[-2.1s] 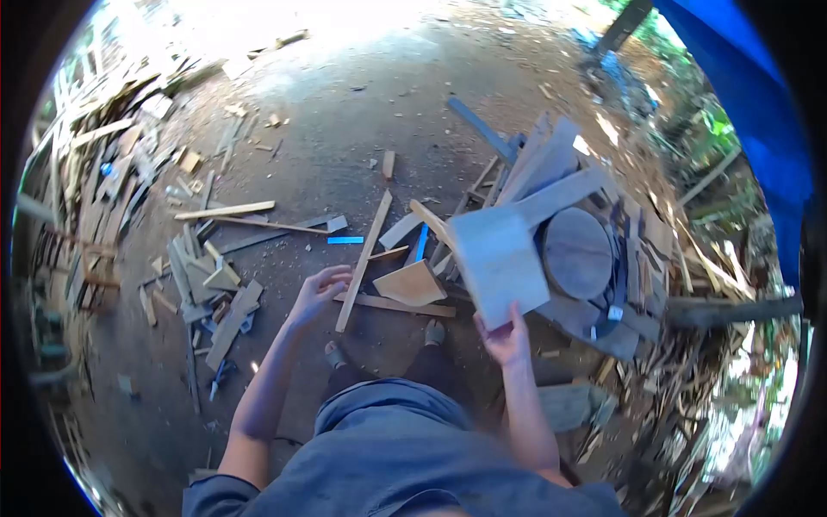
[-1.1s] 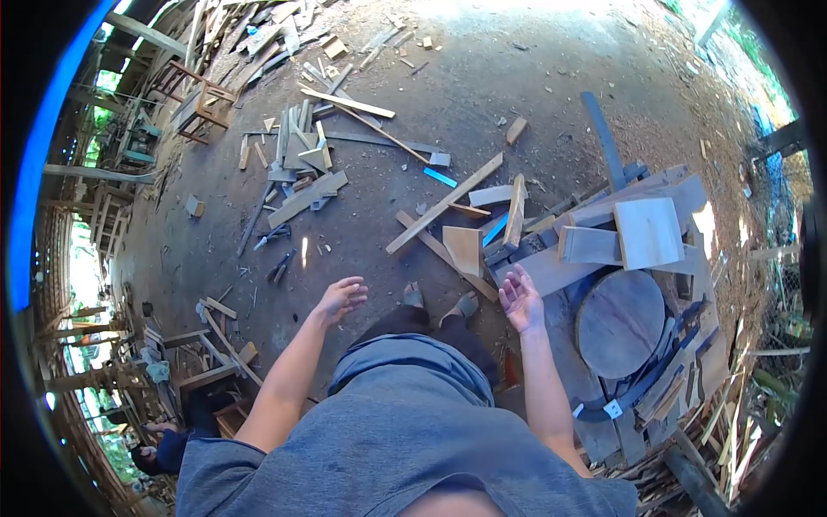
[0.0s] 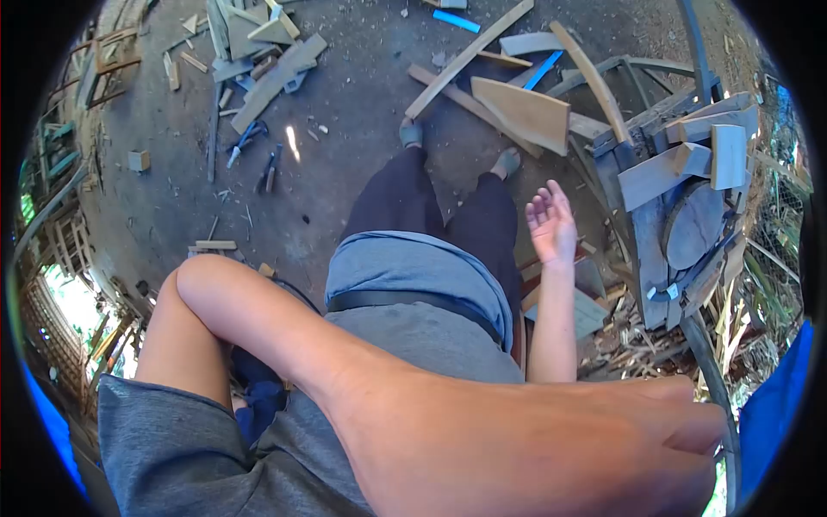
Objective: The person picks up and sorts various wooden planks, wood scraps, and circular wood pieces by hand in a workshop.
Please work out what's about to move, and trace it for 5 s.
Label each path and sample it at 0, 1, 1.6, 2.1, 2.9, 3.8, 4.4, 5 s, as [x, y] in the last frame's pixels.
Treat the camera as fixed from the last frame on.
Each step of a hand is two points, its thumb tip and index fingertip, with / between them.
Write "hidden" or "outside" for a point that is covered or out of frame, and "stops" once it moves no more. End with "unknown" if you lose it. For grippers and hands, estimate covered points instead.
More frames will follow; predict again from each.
steel ruler: [543, 70] [543, 70] [543, 70] [543, 70] [555, 71] [450, 58] [464, 62] [461, 65]
short plank with pencil marks: hidden [518, 82] [518, 82] [518, 82] [544, 72] [452, 68] [465, 71] [463, 74]
left hand: outside [466, 137]/[469, 123] [438, 118]/[439, 117] [495, 100]/[498, 101] [480, 78]/[484, 78] [464, 66]/[466, 69] [475, 69]/[476, 72] [472, 70]/[474, 73]
right hand: [559, 195]/[552, 181] [557, 105]/[562, 88] [526, 82]/[527, 81] [526, 84]/[530, 87] [549, 70]/[544, 74] [540, 55]/[541, 56] [543, 60]/[555, 62] [526, 42]/[532, 48]

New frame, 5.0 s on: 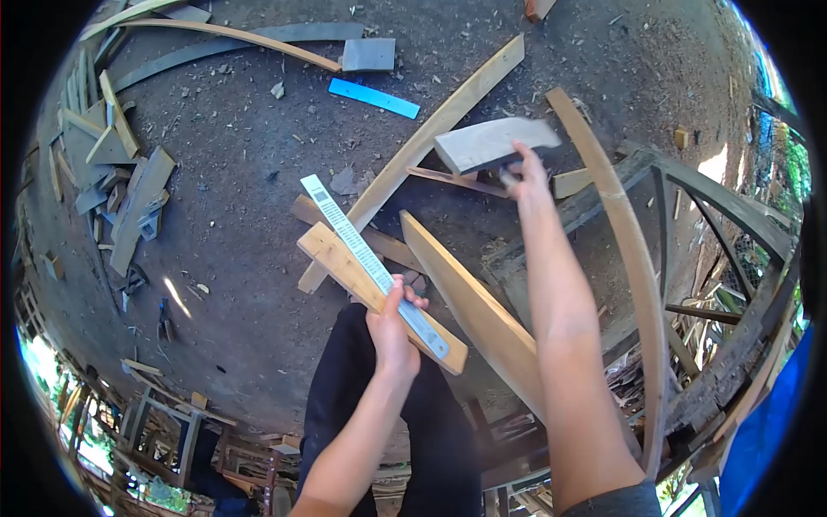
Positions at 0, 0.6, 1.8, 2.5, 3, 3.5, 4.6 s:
steel ruler: [373, 266] [163, 418] hidden [745, 412] [733, 416] stops
short plank with pencil marks: [377, 297] [196, 505] [710, 471] [734, 440] stops
thick grey wood block: [496, 143] outside [737, 387] stops
left hand: [398, 282]/[402, 280] outside/[282, 506] [702, 501]/[707, 488] [693, 491]/[717, 475] unknown

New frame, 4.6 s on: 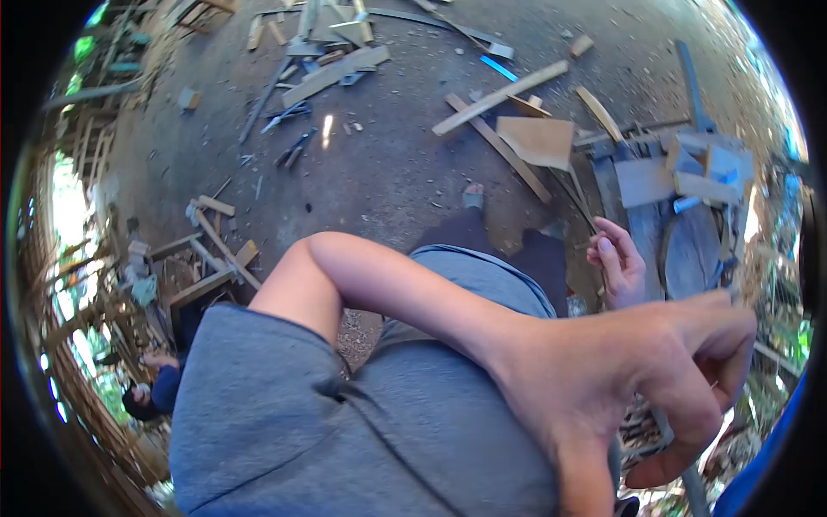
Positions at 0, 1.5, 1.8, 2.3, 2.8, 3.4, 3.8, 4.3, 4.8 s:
red wooden chair: [533, 369] [533, 369] [533, 369] [533, 369] [505, 375] [499, 356] [505, 389] [545, 383] hidden
hand saw with curved black handle: [750, 309] [750, 309] [750, 309] [750, 309] [750, 309] [750, 309] [750, 309] [750, 309] [706, 371]
left hand: outside/[628, 462] [783, 383]/[764, 387] [781, 330]/[755, 351] [763, 371]/[759, 375] [740, 354]/[738, 347] [712, 344]/[709, 342] [698, 326]/[696, 324] [692, 280]/[698, 272] [652, 344]/[666, 337]
right hand: [602, 242]/[597, 221] [695, 292]/[693, 279] [703, 295]/[702, 282] [689, 353]/[689, 345] [557, 383]/[553, 379] [570, 351]/[568, 346] [582, 358]/[580, 355] [593, 367]/[596, 364] [620, 385]/[614, 386]

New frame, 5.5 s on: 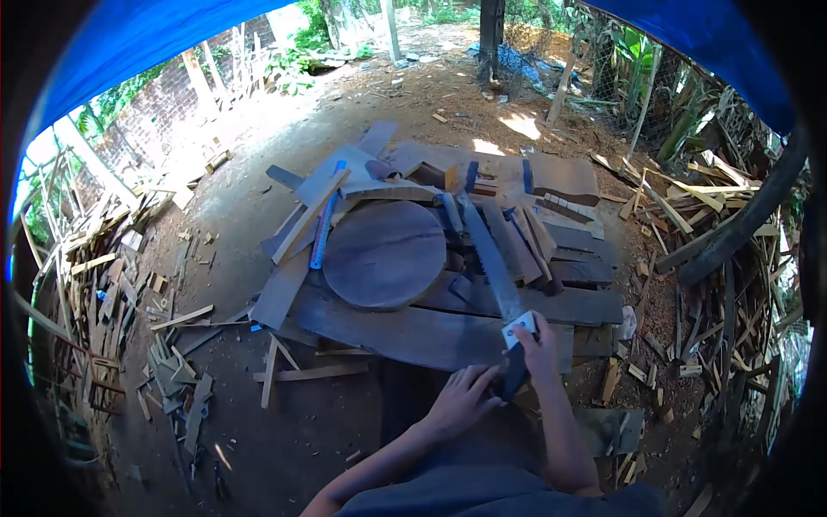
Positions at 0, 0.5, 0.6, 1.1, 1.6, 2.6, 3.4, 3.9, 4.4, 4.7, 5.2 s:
hand saw with curved black handle: [499, 278] [572, 238] stops
wooden hand plane body: [540, 234] [540, 234] [540, 234] [552, 246] [561, 263] [459, 329] [441, 325] stops
small dark block: hidden hidden hidden hidden [442, 243] [472, 221] stops
chisel with wooden handle: [455, 225] [455, 225] [455, 225] [455, 225] [455, 225] [452, 221] [429, 325] [473, 267] stops
left hand: [495, 399]/[491, 364] [402, 382]/[398, 364] [419, 375]/[415, 355] [478, 305]/[480, 282] [455, 248]/[457, 261] [417, 333]/[419, 339] [430, 350]/[405, 316] [402, 341]/[382, 318] [407, 347]/[388, 324] [405, 348]/[387, 324] unknown
right hand: [517, 325]/[518, 315] [601, 270]/[601, 264] [598, 275]/[601, 267] [540, 258]/[547, 246] [580, 276]/[581, 270] [459, 248]/[462, 240] [454, 331]/[454, 338] [483, 297]/[487, 277] [483, 310]/[482, 292] [500, 291]/[513, 273] [523, 238]/[533, 233]

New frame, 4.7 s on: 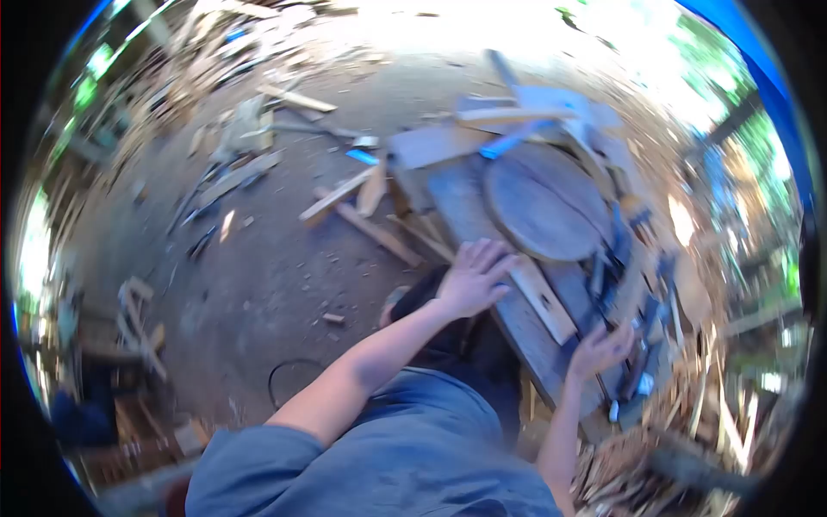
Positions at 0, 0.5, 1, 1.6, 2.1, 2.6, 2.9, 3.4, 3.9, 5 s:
right hand: [605, 321]/[625, 319] [639, 303]/[646, 307] [634, 300]/[656, 291] [608, 287]/[610, 294] [598, 313]/[616, 306] [459, 268]/[475, 267] [369, 232]/[376, 233] [295, 114]/[299, 117] [263, 129]/[269, 134] [249, 122]/[253, 120]

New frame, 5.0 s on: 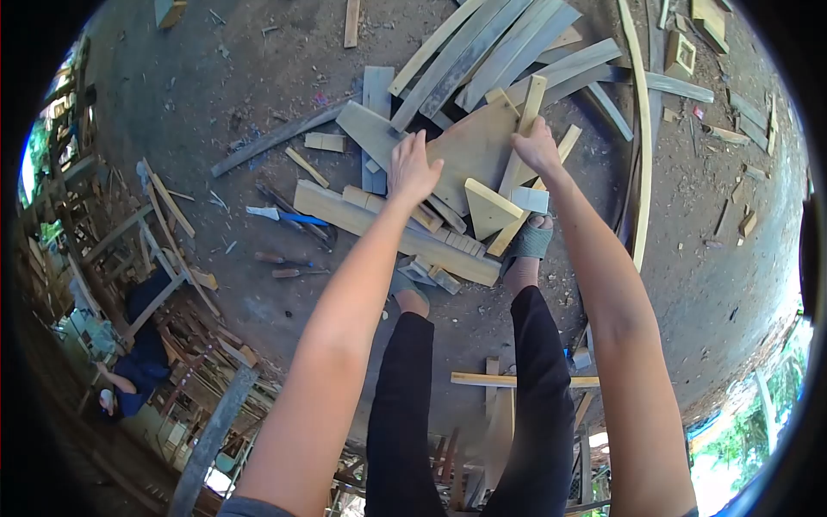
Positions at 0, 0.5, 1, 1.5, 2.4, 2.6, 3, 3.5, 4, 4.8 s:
wooden panel with attached blocks and legs: [478, 158] [505, 205] [467, 202] [443, 166] stops
thick weathered wooden batten: [446, 58] [446, 58] [446, 58] [446, 58] [474, 36] [491, 44] [409, 44] [520, 153] [557, 140] [557, 140]
long grey wooden batten: [481, 47] [481, 47] [481, 47] [481, 47] [481, 47] [481, 47] [481, 47] [481, 47] [491, 14] [503, 77]
left hand: [437, 158]/[419, 124] [467, 258]/[460, 242] [436, 244]/[425, 224] [382, 118]/[365, 102] [457, 59]/[442, 68] [464, 90]/[452, 97] [384, 148]/[353, 118] [451, 178]/[450, 138] [471, 52]/[456, 30] [528, 100]/[521, 96]
right hand: [515, 136]/[529, 119] [501, 231]/[524, 202] [512, 235]/[504, 219] [498, 243]/[503, 220] [486, 267]/[483, 253] [485, 269]/[482, 255] [481, 272]/[479, 256] [490, 271]/[487, 256] [498, 265]/[494, 249] [485, 274]/[485, 256]

